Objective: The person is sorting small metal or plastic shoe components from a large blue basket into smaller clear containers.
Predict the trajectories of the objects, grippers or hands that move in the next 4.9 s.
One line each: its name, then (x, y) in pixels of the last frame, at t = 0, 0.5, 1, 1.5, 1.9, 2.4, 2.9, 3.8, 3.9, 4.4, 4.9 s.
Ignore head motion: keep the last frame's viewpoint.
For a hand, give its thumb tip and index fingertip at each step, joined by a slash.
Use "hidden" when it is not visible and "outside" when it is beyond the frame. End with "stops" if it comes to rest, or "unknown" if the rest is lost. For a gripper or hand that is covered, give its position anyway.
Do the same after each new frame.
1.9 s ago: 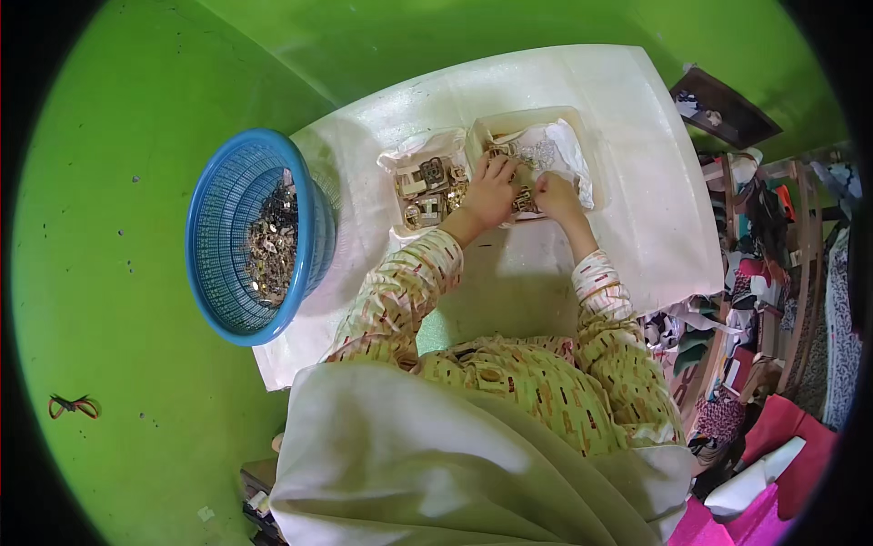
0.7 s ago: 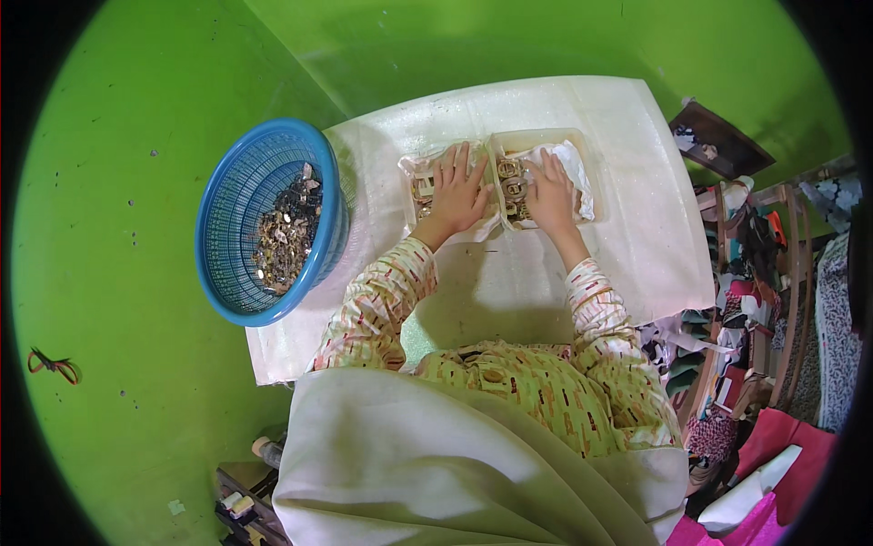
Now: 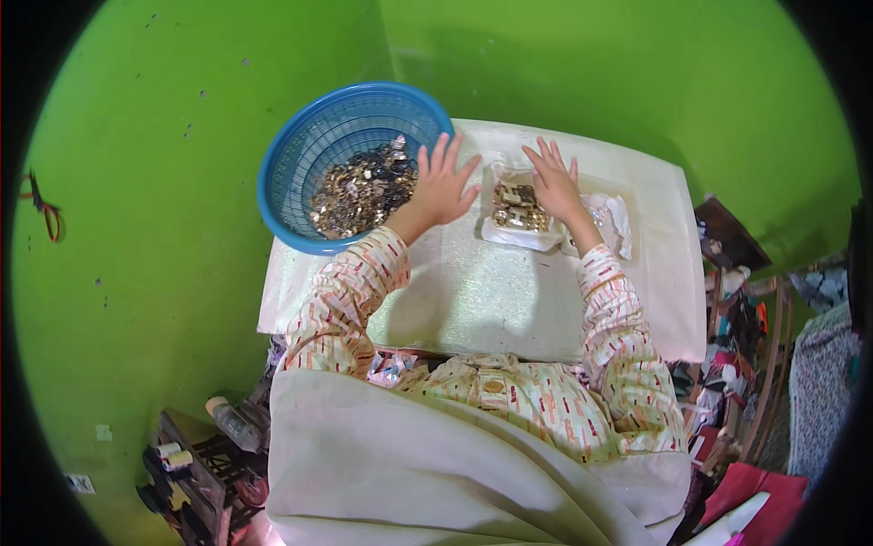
small gold metal buckle: hidden hidden hidden hidden hidden (491, 168) (567, 154) (563, 156) (578, 168) (624, 205) (606, 213)
left hand: (476, 186)/(477, 156) (471, 180)/(471, 145) (308, 175)/(301, 156) (289, 175)/(293, 162) (274, 163)/(277, 150) (475, 173)/(478, 166) (563, 155)/(558, 155) (557, 154)/(552, 153) (573, 167)/(565, 165) (608, 211)/(607, 208) (601, 214)/(602, 215)
right hand: (537, 171)/(525, 147) (491, 168)/(480, 144) (360, 144)/(353, 137) (320, 160)/(313, 160) (308, 160)/(307, 160) (509, 166)/(506, 164) (576, 160)/(575, 155) (570, 160)/(570, 156) (583, 171)/(583, 167) (630, 211)/(629, 206) (618, 213)/(616, 210)

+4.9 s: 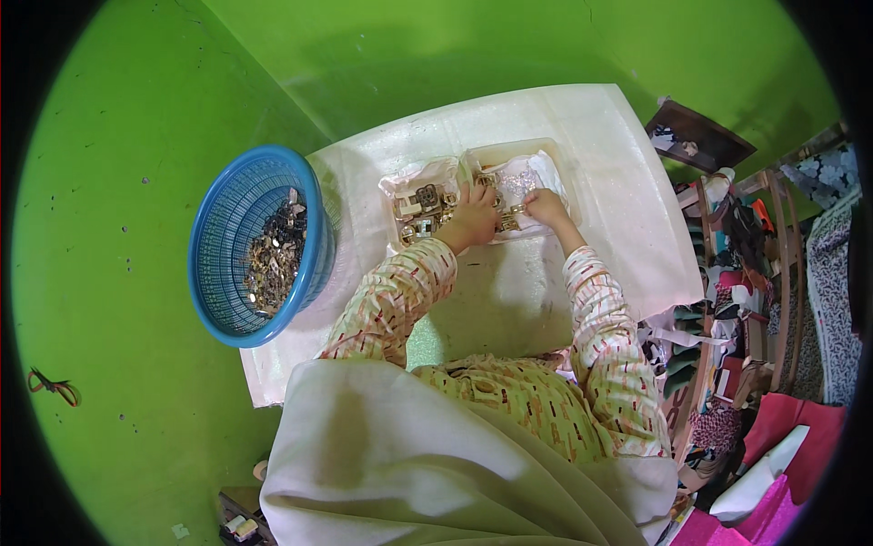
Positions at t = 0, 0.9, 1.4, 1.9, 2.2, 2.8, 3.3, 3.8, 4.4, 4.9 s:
right hand: (529, 207)/(526, 203) (530, 216)/(524, 214) (528, 223)/(521, 222) (526, 220)/(523, 219) (528, 218)/(524, 216) (529, 205)/(527, 204) (519, 201)/(514, 195) (530, 210)/(530, 208) (535, 217)/(537, 214) (518, 220)/(519, 215)

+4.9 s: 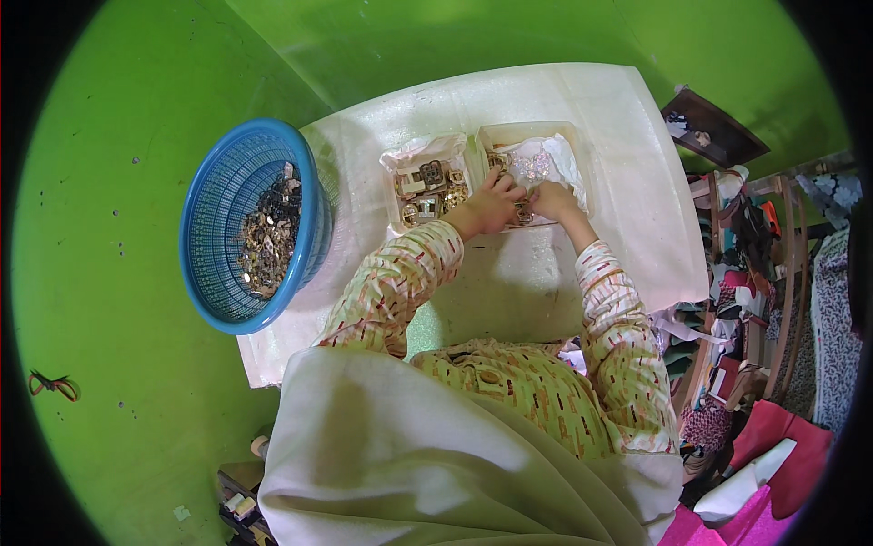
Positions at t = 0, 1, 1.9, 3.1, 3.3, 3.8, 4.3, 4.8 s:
right hand: (531, 209)/(532, 203) (549, 200)/(550, 193) (530, 185)/(531, 191) (527, 192)/(529, 188) (528, 193)/(529, 186) (545, 182)/(543, 180) (549, 197)/(546, 195) (531, 198)/(524, 195)

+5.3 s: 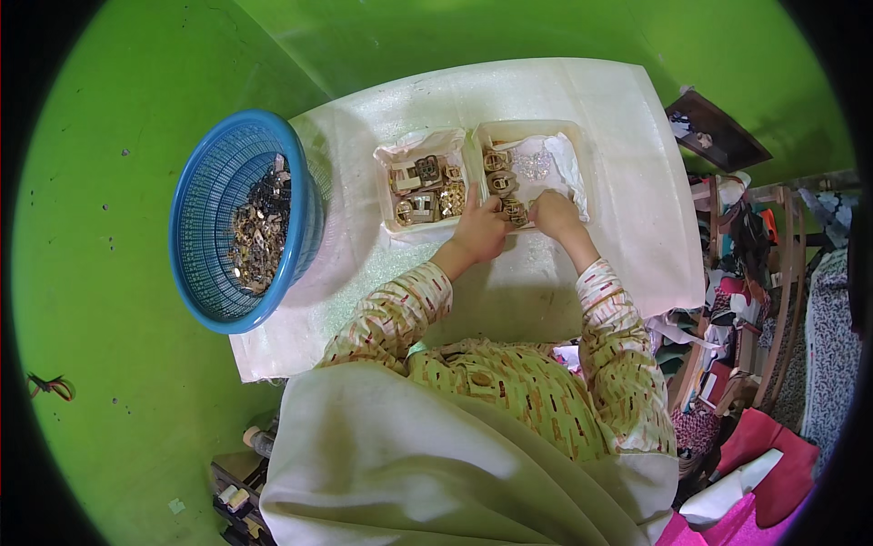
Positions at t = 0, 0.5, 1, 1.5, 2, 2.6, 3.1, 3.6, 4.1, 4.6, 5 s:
left hand: (499, 237)/(507, 231) (499, 238)/(508, 233) (498, 238)/(508, 232) (502, 238)/(511, 232) (498, 239)/(509, 228) (443, 242)/(439, 203) (281, 308)/(262, 273) (197, 310)/(185, 283) (191, 277)/(192, 257) (204, 264)/(210, 246) (204, 258)/(204, 237)
right hand: (535, 214)/(538, 213) (536, 215)/(533, 215) (533, 210)/(527, 209) (545, 207)/(545, 202) (546, 213)/(548, 202) (506, 225)/(507, 196) (284, 295)/(266, 261) (198, 292)/(186, 273) (203, 252)/(201, 242) (212, 249)/(212, 245) (211, 234)/(207, 226)

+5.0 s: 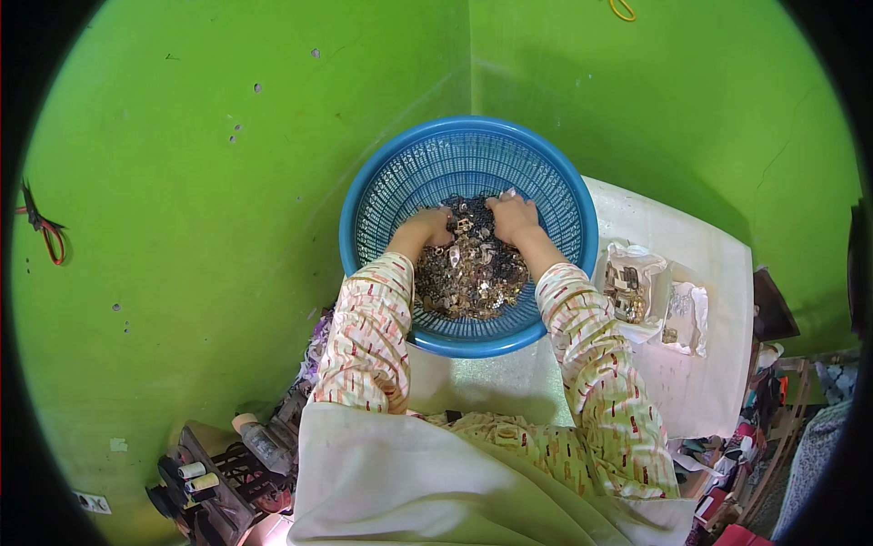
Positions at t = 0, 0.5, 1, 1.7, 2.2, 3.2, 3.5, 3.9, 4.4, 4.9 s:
shiny gold rectangular buckle: hidden hidden hidden hidden hidden hidden hidden (483, 237) (484, 202) (511, 199)
left hand: (445, 239)/(447, 214) (453, 245)/(468, 227) (456, 243)/(464, 229) (460, 242)/(468, 224) (479, 215)/(480, 199) (464, 209)/(471, 202) (467, 218)/(471, 210) (472, 223)/(474, 216) (480, 210)/(475, 206) (505, 199)/(505, 193)
right hand: (499, 224)/(487, 210) (511, 233)/(510, 219) (491, 231)/(489, 227) (505, 232)/(500, 228) (486, 207)/(486, 206) (497, 213)/(495, 212) (496, 251)/(498, 242) (488, 235)/(494, 235) (491, 199)/(485, 205) (518, 197)/(515, 202)

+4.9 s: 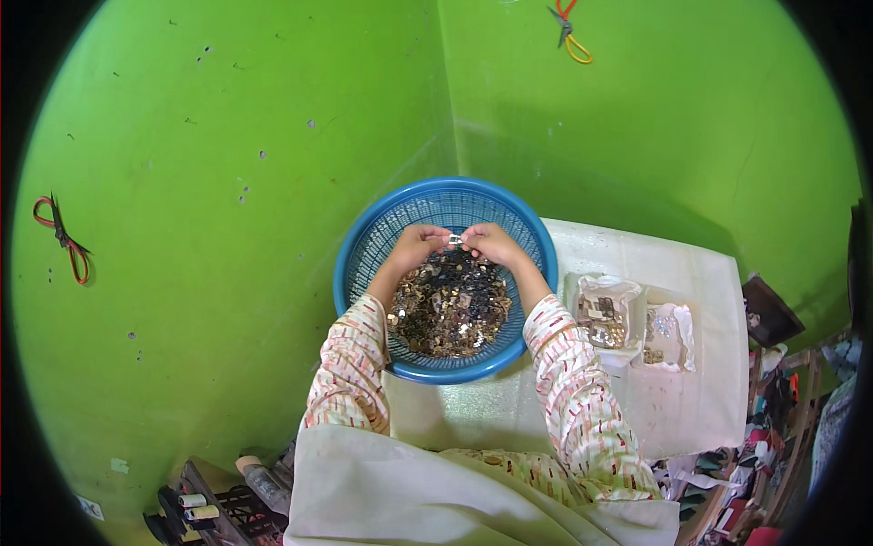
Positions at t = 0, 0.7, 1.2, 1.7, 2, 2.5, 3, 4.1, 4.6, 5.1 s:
shiny gold rectangular buckle: (456, 240) (639, 278) (673, 329) (672, 342) (671, 337) (662, 348) (661, 351) (655, 363) stops
left hand: (448, 240)/(450, 236) (675, 303)/(674, 298) (709, 349)/(708, 343) (702, 350)/(703, 344) (703, 340)/(704, 334) (703, 335)/(706, 330) (702, 341)/(704, 335) (603, 367)/(610, 345) (398, 331)/(399, 310) (391, 332)/(393, 305)
right hand: (461, 238)/(460, 243) (681, 304)/(677, 306) (712, 347)/(707, 346) (712, 349)/(709, 347) (706, 343)/(703, 342) (702, 342)/(699, 341) (698, 348)/(696, 345) (609, 361)/(609, 335) (457, 328)/(446, 309) (432, 311)/(415, 303)

